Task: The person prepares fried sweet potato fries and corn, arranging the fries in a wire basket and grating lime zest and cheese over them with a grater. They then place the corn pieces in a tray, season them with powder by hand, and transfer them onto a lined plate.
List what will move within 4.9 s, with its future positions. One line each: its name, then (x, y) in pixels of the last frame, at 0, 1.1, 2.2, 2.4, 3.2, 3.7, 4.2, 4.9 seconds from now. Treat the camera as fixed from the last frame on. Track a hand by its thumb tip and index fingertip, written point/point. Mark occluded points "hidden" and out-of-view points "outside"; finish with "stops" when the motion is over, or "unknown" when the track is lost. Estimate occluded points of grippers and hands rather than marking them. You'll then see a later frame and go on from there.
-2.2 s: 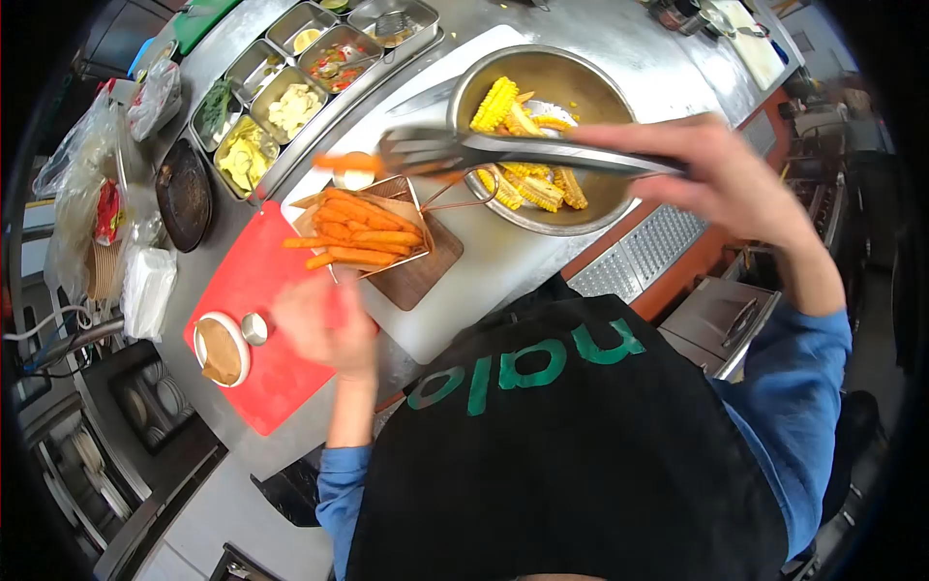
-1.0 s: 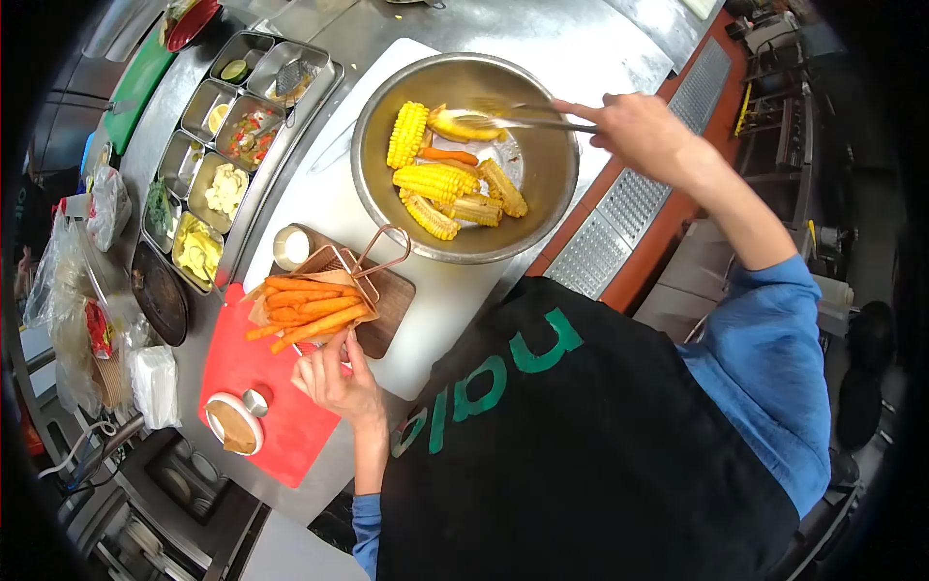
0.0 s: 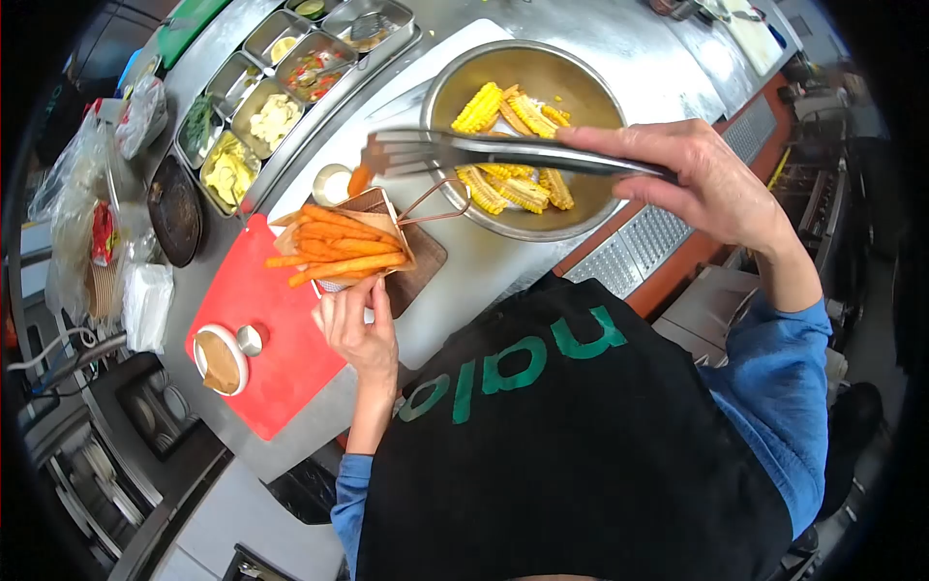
metal tongs: (515, 151) (540, 147) (586, 118) (546, 138) (671, 10) stops
steel mixing bowl of corn: (524, 139) (524, 139) (535, 142) (548, 141) (664, 11) outside stops
flat metal hand grater: (369, 26) (369, 26) (369, 26) (369, 26) (369, 26) (369, 26) (362, 33) (257, 133)
left hand: (378, 283)/(372, 282) (380, 284)/(374, 279) (525, 224)/(519, 211) (539, 220)/(529, 198) (656, 61)/(627, 62) (536, 277)/(505, 264) (388, 376)/(385, 368) (311, 87)/(346, 86)
right hand: (628, 180)/(579, 136) (623, 169)/(580, 125) (647, 174)/(627, 126) (622, 184)/(625, 135) (750, 68)/(746, 39) (569, 2)/outside (353, 19)/(362, 16) (383, 81)/(341, 62)

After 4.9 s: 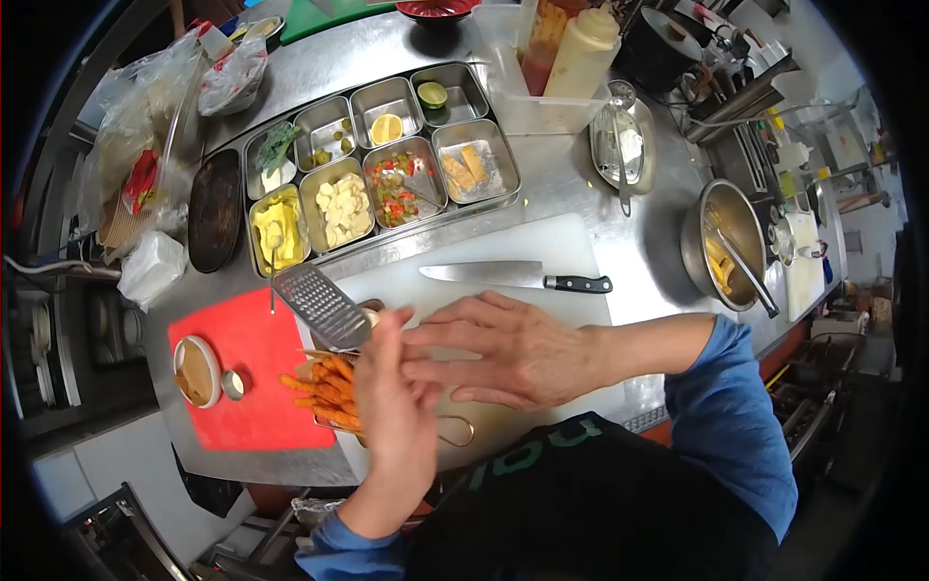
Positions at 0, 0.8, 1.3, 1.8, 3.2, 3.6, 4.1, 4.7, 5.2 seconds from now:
flat metal hand grater: (322, 305) (334, 441) (326, 435) (327, 441) (337, 451) (332, 456) (326, 438) (304, 449) (327, 453)
lime half: (431, 94) (450, 158) (370, 450) (319, 388) (325, 401) (319, 390) (329, 392) (315, 434) (316, 410)
left hand: (392, 318)/(423, 317) (373, 483)/(414, 472) (402, 487)/(422, 477) (379, 488)/(395, 480) (373, 497)/(391, 488) (370, 502)/(389, 495) (375, 489)/(389, 477) (358, 495)/(370, 483) (371, 501)/(383, 499)
right hand: (457, 345)/(429, 312) (454, 131)/(409, 162) (368, 474)/(338, 448) (327, 429)/(310, 406) (325, 442)/(306, 419) (331, 441)/(307, 417) (334, 414)/(325, 377) (315, 459)/(289, 435) (330, 451)/(319, 425)

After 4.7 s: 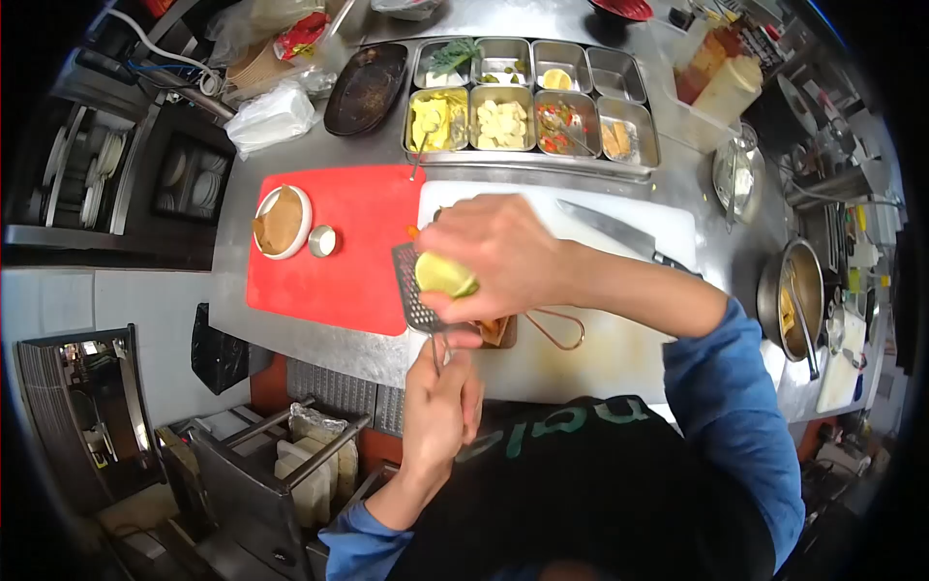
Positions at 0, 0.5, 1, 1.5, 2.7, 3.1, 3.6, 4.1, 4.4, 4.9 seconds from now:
flat metal hand grater: (418, 290) (450, 298) (455, 295) (466, 286) (474, 312) (462, 316) (452, 290) (442, 303) (439, 304) (445, 295)
lime half: (444, 275) (447, 258) (453, 261) (473, 221) (614, 81) stops
small piece of cheese: (620, 138) (620, 138) (620, 138) (620, 138) (614, 137) (607, 127) (463, 293) (447, 287) (440, 289) (448, 267)
left hand: (464, 351)/(481, 343) (480, 358)/(492, 361) (488, 356)/(503, 350) (487, 364)/(500, 360) (491, 386)/(505, 380) (484, 386)/(501, 380) (493, 356)/(509, 354) (485, 355)/(500, 357) (486, 354)/(501, 356) (489, 339)/(508, 338)
right hand: (441, 292)/(434, 252) (451, 298)/(459, 263) (456, 298)/(461, 263) (489, 242)/(507, 205) (619, 146)/(614, 138) (601, 131)/(602, 129) (469, 304)/(480, 292) (451, 289)/(461, 280) (444, 286)/(453, 276) (448, 265)/(463, 262)

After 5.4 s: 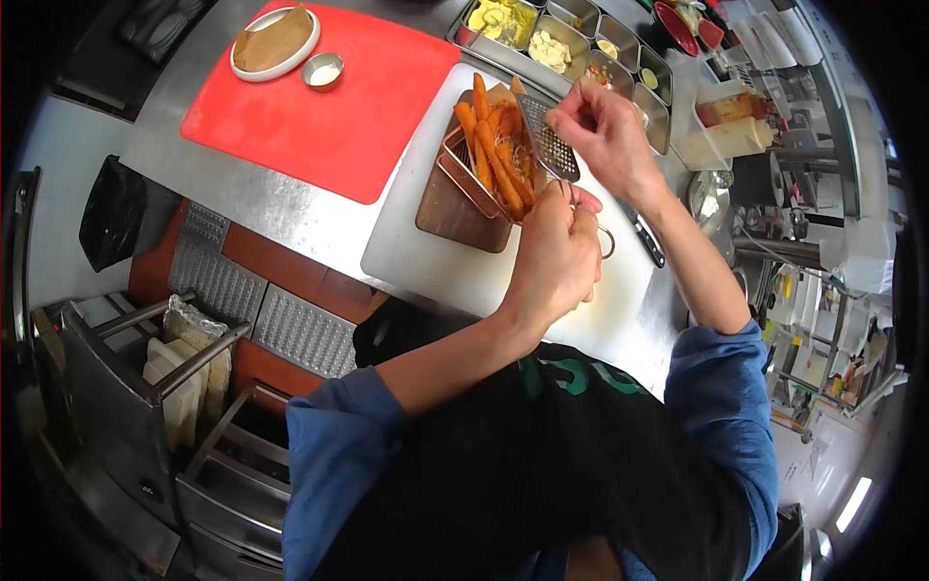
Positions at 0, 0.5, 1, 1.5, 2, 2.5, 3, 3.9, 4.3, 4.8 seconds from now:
flat metal hand grater: (547, 139) (546, 139) (539, 133) (544, 134) (535, 141) (494, 138) (553, 112) (642, 121) stops
small piece of cheese: (552, 119) (556, 129) (549, 131) (560, 154) (552, 157) (560, 131) (678, 100) hidden hidden hidden
copper wire basket of sweet potato fries: (492, 153) (492, 153) (492, 153) (492, 153) (492, 153) (492, 153) (492, 153) (492, 153) (482, 161) (443, 221)
wooden serving board: (469, 200) (469, 200) (469, 200) (469, 200) (469, 200) (469, 200) (469, 200) (469, 200) (474, 188) (451, 241)
small metal cup of white sauce: (544, 130) (544, 130) (544, 130) (544, 130) (544, 130) (544, 130) (544, 130) (544, 130) (522, 133) (491, 186)
left hand: (586, 206)/(594, 209) (587, 211)/(595, 216) (587, 203)/(592, 213) (590, 206)/(595, 212) (583, 212)/(589, 217) (536, 215)/(538, 215) (606, 177)/(605, 190) (394, 201)/(387, 196) (435, 229)/(407, 220) (403, 295)/(400, 294)
right hand: (552, 117)/(569, 124) (558, 122)/(572, 129) (550, 122)/(568, 127) (561, 139)/(578, 146) (554, 146)/(573, 152) (557, 141)/(571, 138) (668, 102)/(670, 105) (600, 127)/(579, 116) (527, 92)/(496, 110) (499, 147)/(482, 162)

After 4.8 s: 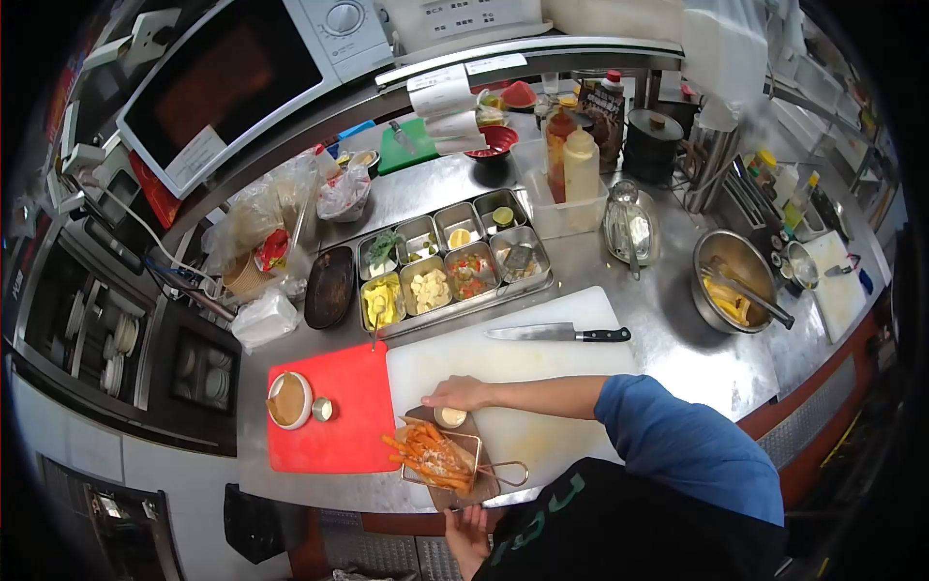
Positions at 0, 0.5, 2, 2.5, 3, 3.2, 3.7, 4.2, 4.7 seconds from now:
bunch of paper order tickets: (446, 107) (445, 106) (440, 350) (420, 325) (447, 127) (415, 97) (402, 89) hidden hidden
white paper order slip: hidden hidden (323, 355) (372, 341) (353, 362) (360, 390) (358, 429) (353, 464) (420, 330)
left hand: (445, 509)/(455, 507) (393, 539)/(394, 539) (316, 354)/(324, 347) (365, 335)/(368, 325) (342, 361)/(345, 354) (348, 389)/(354, 380) (343, 431)/(352, 419) (345, 468)/(325, 454) (398, 514)/(390, 516)
right hand: (422, 400)/(437, 404) (447, 95)/(459, 98) (413, 337)/(414, 332) (427, 297)/(420, 325) (443, 121)/(439, 119) (420, 78)/(426, 78) (419, 71)/(434, 86) (435, 142)/(442, 145) (417, 325)/(413, 328)

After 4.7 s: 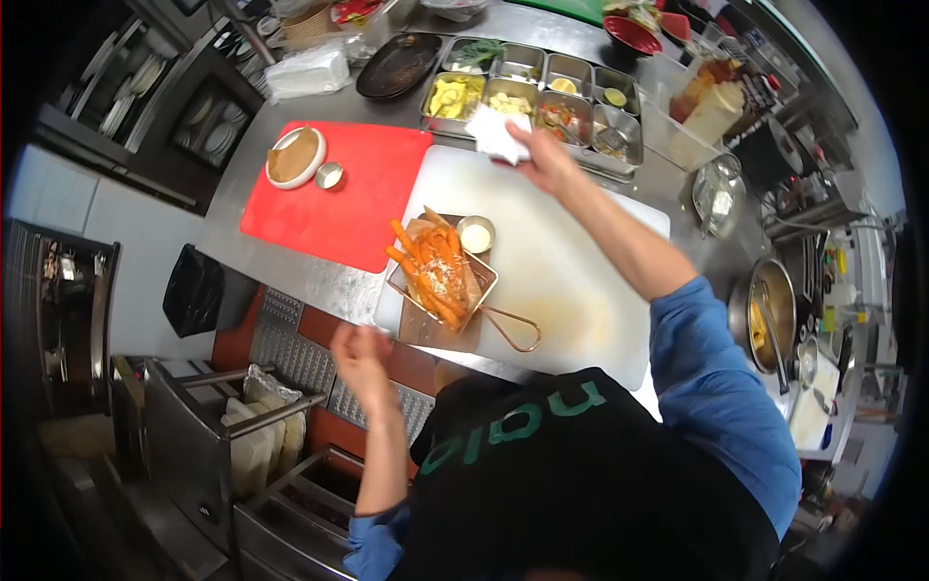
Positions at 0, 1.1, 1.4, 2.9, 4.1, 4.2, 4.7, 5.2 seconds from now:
copper wire basket of sweet potato fries: (441, 276) (393, 341) (304, 353) (95, 357) (90, 332) (87, 329) stops
wooden serving board: (444, 293) (403, 345) (324, 357) (105, 353) (102, 331) (99, 328) (97, 326) hidden
small metal cup of white sauce: (475, 235) (432, 287) (337, 300) (91, 336) (89, 317) (87, 314) (86, 312) hidden
white paper order slip: (498, 134) (408, 244) (311, 263) (93, 308) (99, 301) stops
left hand: (363, 324)/(350, 322) (380, 365)/(393, 358) (312, 378)/(327, 370) (108, 367)/(111, 362) (101, 345)/(108, 341) (98, 346)/(104, 340) (111, 333)/(116, 327) (130, 365)/(143, 360)
right hand: (500, 125)/(489, 128) (414, 227)/(417, 234) (317, 244)/(318, 256) (94, 306)/(97, 303) (97, 306)/(100, 293) (96, 304)/(100, 292) (86, 288)/(88, 286) (121, 323)/(123, 330)

